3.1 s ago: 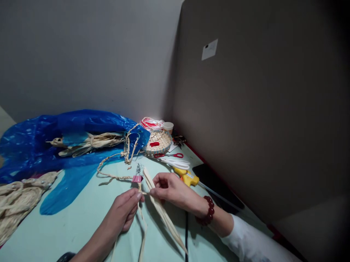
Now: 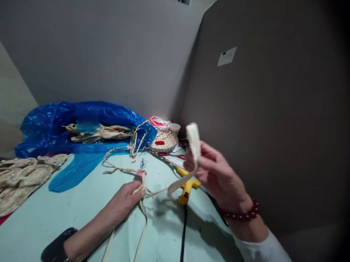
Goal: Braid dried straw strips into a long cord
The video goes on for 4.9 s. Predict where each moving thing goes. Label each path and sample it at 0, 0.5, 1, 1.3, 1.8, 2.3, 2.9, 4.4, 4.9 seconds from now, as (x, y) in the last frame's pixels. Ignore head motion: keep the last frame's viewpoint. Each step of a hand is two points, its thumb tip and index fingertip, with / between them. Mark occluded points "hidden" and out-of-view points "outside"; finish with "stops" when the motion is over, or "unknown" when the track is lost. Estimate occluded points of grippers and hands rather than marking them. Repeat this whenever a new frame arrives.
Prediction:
thin dried straw strip: hidden (148, 228) (172, 212) (179, 205) hidden hidden hidden hidden hidden
left hand: (152, 187)/(147, 196) (149, 186)/(139, 193) (147, 183)/(140, 192) (147, 184)/(141, 192) (148, 186)/(143, 191) (147, 185)/(139, 193) (146, 187)/(138, 197) (145, 195)/(139, 200) (147, 193)/(146, 199)
right hand: (196, 159)/(194, 151) (202, 155)/(195, 142) (167, 197)/(155, 198) (162, 168)/(164, 170) (151, 184)/(148, 188) (150, 184)/(146, 188) (148, 185)/(151, 189) (147, 189)/(148, 199) (147, 199)/(146, 202)

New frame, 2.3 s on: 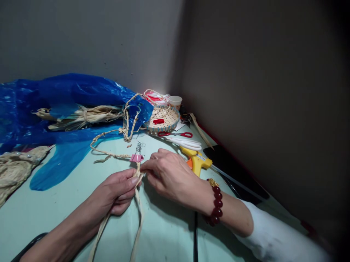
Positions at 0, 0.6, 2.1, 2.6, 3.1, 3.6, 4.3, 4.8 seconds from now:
left hand: (144, 175)/(136, 184) (143, 177)/(135, 189) (143, 185)/(136, 193) (145, 182)/(146, 190) (144, 175)/(145, 182) (144, 174)/(145, 187) (142, 175)/(140, 170) (142, 175)/(138, 169)
right hand: (149, 173)/(144, 177) (145, 174)/(150, 178) (145, 179)/(148, 190) (147, 189)/(145, 192) (142, 197)/(134, 187) (143, 186)/(133, 191) (145, 175)/(140, 174) (140, 177)/(141, 183)

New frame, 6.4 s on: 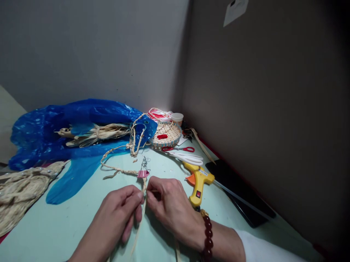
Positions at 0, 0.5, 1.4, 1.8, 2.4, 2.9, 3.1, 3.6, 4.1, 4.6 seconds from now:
braided straw cord with loose strands: (144, 190) (143, 189) (145, 189) (147, 190) (152, 189) (150, 189) (149, 190) (147, 190) stops
left hand: (146, 191)/(142, 215) (144, 204)/(148, 208) (144, 199)/(146, 204) (146, 191)/(144, 194) (157, 188)/(154, 199) (156, 185)/(151, 199) (154, 186)/(148, 198) (153, 189)/(144, 205) unknown
right hand: (150, 193)/(151, 202) (148, 195)/(144, 201) (145, 195)/(147, 197) (151, 193)/(151, 196) (158, 190)/(157, 194) (149, 188)/(155, 193) (151, 190)/(155, 197) (154, 217)/(147, 216) (144, 220)/(144, 214) (156, 202)/(153, 208)

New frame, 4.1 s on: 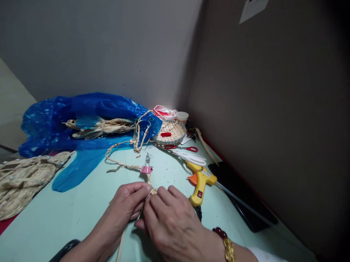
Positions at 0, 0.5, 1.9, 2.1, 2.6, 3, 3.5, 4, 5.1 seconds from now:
right hand: (146, 215)/(146, 209) (158, 198)/(154, 203) (155, 193)/(162, 201) (156, 194)/(156, 204) (152, 194)/(153, 205) (157, 188)/(157, 199) (157, 185)/(157, 197) (161, 194)/(158, 204) (157, 195)/(159, 204)

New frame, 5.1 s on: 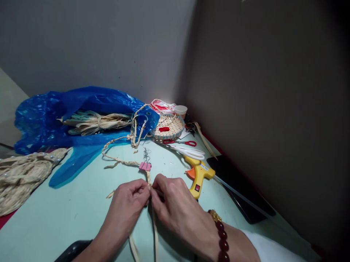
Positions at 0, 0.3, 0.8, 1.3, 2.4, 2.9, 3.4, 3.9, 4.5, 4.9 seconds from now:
left hand: (153, 187)/(150, 199) (152, 186)/(146, 200) (149, 183)/(146, 192) (152, 188)/(149, 195) (148, 190)/(144, 204) (147, 189)/(144, 200) (141, 212)/(151, 203) (151, 218)/(157, 209) (150, 185)/(146, 192) (148, 191)/(151, 198)
right hand: (154, 189)/(155, 198) (155, 203)/(149, 205) (156, 203)/(149, 198) (148, 187)/(144, 191) (148, 186)/(146, 196) (150, 186)/(150, 192) (146, 188)/(144, 194) (147, 190)/(146, 192) (150, 187)/(149, 194) (154, 188)/(149, 194)

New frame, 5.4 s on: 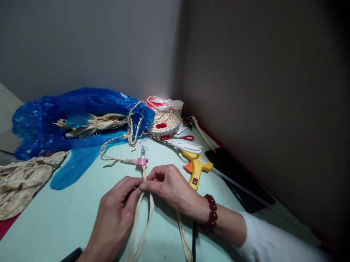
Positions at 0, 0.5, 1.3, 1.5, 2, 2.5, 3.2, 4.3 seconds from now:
left hand: (143, 186)/(147, 186) (145, 185)/(143, 187) (153, 181)/(149, 183) (151, 183)/(148, 188) (150, 188)/(146, 192) (147, 187)/(145, 189) (143, 186)/(145, 182) (141, 187)/(141, 184)
right hand: (141, 185)/(146, 189) (148, 184)/(146, 191) (152, 183)/(146, 188) (152, 184)/(147, 189) (151, 187)/(154, 192) (150, 204)/(145, 206) (139, 188)/(139, 186) (143, 187)/(146, 192)

